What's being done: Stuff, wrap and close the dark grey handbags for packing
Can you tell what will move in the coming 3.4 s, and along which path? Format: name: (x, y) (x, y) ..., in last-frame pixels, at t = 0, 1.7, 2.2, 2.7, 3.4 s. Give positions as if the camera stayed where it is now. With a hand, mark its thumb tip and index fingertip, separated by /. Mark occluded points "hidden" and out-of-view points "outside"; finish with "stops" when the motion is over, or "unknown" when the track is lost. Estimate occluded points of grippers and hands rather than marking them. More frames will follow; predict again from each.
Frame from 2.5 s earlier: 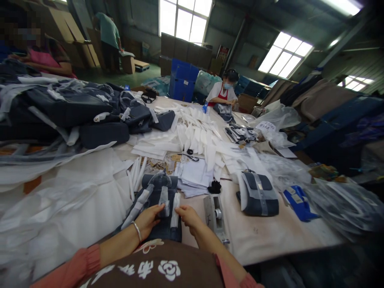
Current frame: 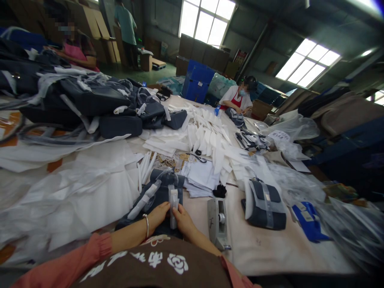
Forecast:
left hand: (172, 205)/(176, 206) (183, 203)/(183, 203) (179, 202)/(178, 205) stops
right hand: (173, 208)/(170, 204) (177, 206)/(175, 202) (175, 212)/(173, 206) (176, 211)/(174, 211) (176, 210)/(173, 213)

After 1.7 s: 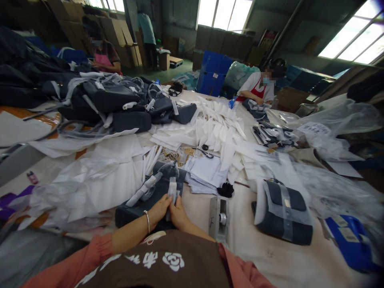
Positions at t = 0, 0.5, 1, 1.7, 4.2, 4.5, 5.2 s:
small white foam roll: (172, 197) (168, 198) (168, 198) (166, 203) (175, 195) (174, 192) (168, 202)
left hand: (174, 197)/(177, 196) (171, 195)/(173, 198) (172, 196)/(173, 200) stops
right hand: (170, 199)/(171, 195) (168, 205)/(167, 198) (169, 204)/(167, 203) (168, 203)/(166, 206) (171, 192)/(164, 194) (170, 194)/(170, 197) (183, 187)/(180, 187)

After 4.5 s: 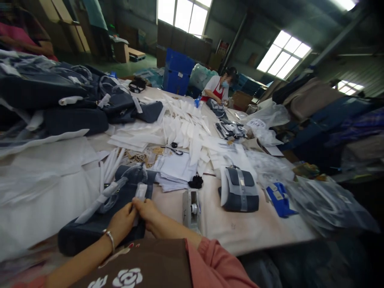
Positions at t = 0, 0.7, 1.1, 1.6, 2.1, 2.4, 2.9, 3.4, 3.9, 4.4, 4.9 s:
dark grey handbag: (114, 210) (105, 213) (100, 209) (101, 206) (109, 204) (107, 206) (102, 211) (100, 212) (104, 208) (105, 209) (98, 215)
small white foam roll: (140, 196) (133, 208) (132, 206) (133, 203) (134, 204) (133, 206) (131, 208) (127, 208) (133, 205) (135, 199) (134, 211)
left hand: (138, 206)/(138, 209) (134, 208)/(138, 208) (131, 206)/(135, 208) (134, 201)/(140, 203) (139, 201)/(141, 204) (137, 203)/(141, 206) (134, 207)/(138, 209) (132, 208)/(137, 208) (134, 204)/(139, 205) (134, 209)/(137, 204) (122, 214)/(128, 205)
right hand: (135, 199)/(135, 203) (150, 189)/(146, 190) (146, 156)/(146, 158) (158, 192)/(155, 193) (165, 184)/(167, 181) (173, 177)/(172, 175) (159, 179)/(157, 179) (131, 182)/(130, 184) (135, 205)/(139, 210) (130, 206)/(132, 205) (135, 203)/(132, 204)

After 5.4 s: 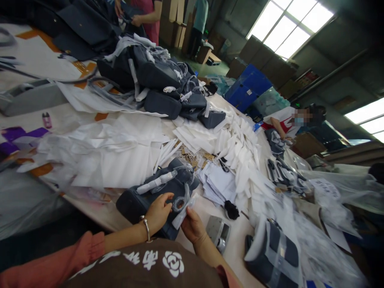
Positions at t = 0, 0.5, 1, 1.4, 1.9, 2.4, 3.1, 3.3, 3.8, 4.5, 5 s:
dark grey handbag: (157, 197) (166, 197) (165, 186) (166, 184) (166, 184) (161, 186) (168, 199) (165, 198) (166, 195) (167, 194) (164, 195)
small white foam roll: (184, 212) (183, 206) (182, 200) (183, 199) (183, 198) (182, 200) (186, 205) stops
small brown strip: hidden hidden hidden hidden hidden (163, 123) (174, 198) (175, 200) (176, 197) (178, 192) (176, 192)
left hand: (171, 204)/(174, 196) (166, 175)/(167, 174) (166, 143)/(166, 143) (166, 140)/(165, 139) (165, 137)/(165, 139) (164, 125)/(164, 128) (174, 197)/(171, 200) (175, 202)/(173, 204) (180, 201)/(181, 202) (179, 186)/(180, 195) (185, 212)/(184, 206)
right hand: (187, 207)/(181, 203) (185, 203)/(179, 199) (183, 197)/(178, 195) (184, 196)/(178, 194) (185, 195)/(178, 194) (184, 195)/(177, 194) (187, 203)/(182, 200) (188, 205)/(182, 200) (184, 202)/(182, 200) stops

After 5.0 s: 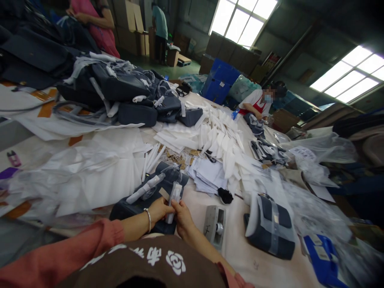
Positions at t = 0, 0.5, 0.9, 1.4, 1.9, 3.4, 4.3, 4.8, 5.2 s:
dark grey handbag: (152, 200) (152, 207) (155, 210) (156, 205) (156, 205) (158, 201) (155, 204) (155, 202) (156, 200)
small brown strip: (164, 194) (166, 196) (168, 200) (172, 199) hidden (172, 200) (168, 200) stops
right hand: (173, 201)/(173, 201) (180, 201)/(176, 208) (180, 207)/(181, 209) (180, 206)/(181, 204) (177, 209)/(179, 209) (178, 204)/(178, 204) (180, 202)/(177, 204) (177, 202)/(173, 206) (173, 203)/(174, 209)

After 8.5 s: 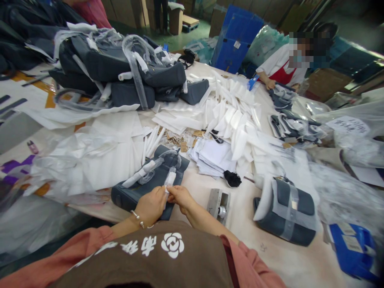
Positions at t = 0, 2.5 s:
right hand: (166, 186)/(168, 193) (226, 237)/(226, 241)

